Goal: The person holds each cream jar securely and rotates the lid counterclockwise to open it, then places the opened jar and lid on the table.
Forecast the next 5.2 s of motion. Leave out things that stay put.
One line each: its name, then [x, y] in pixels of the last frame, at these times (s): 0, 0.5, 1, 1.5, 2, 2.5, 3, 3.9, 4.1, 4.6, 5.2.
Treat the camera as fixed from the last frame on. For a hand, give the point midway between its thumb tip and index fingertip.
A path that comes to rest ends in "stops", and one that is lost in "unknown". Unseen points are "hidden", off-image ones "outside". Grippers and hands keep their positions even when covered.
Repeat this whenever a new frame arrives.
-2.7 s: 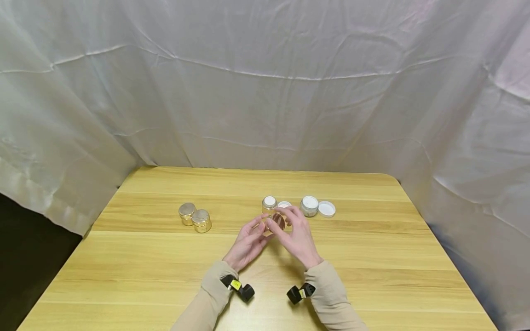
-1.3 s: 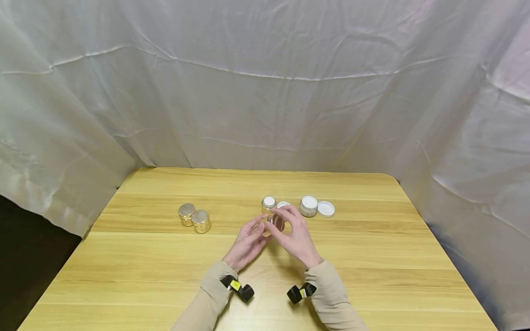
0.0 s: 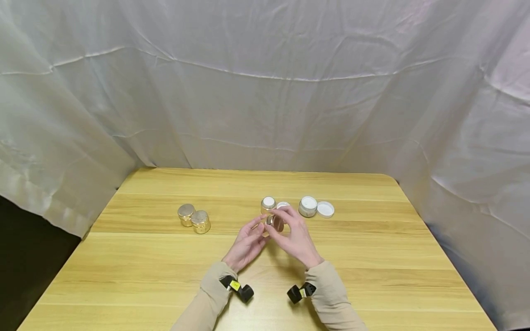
gold cream jar: [267, 225] [267, 225] [267, 226] [269, 223] [265, 219] [256, 218] [240, 215] [230, 206] stops
gold lid with white lining: [275, 222] [275, 222] [275, 221] [282, 217] [280, 220] [275, 226] [260, 226] [246, 213] [246, 211] stops
left hand: [268, 221] [268, 221] [268, 220] [266, 217] [263, 214] [261, 216] [248, 218] [236, 204] stops
right hand: [270, 220] [269, 220] [271, 218] [286, 209] [281, 218] [273, 225] [257, 224] [246, 211] [246, 209] stops

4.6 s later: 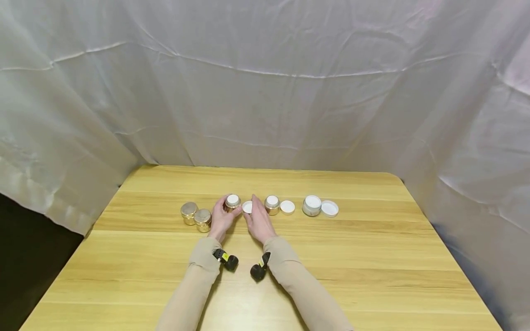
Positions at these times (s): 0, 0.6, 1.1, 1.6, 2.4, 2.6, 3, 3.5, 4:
left hand: [238, 201] [238, 201] [236, 202] [237, 203] [224, 208] [211, 215] [206, 220] [205, 219] [213, 229]
right hand: [251, 204] [252, 204] [259, 222] [267, 235] stops

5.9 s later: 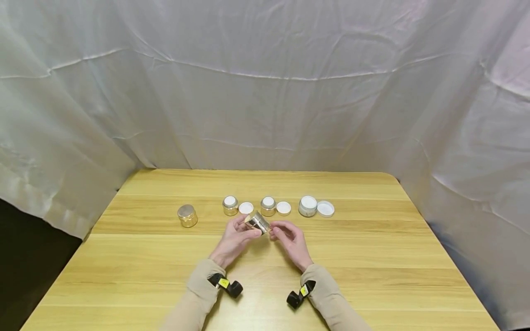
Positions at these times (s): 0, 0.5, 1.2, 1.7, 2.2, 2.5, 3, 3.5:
gold lid with white lining: [253, 219] [256, 213] [267, 218] [271, 223] [274, 228] stops

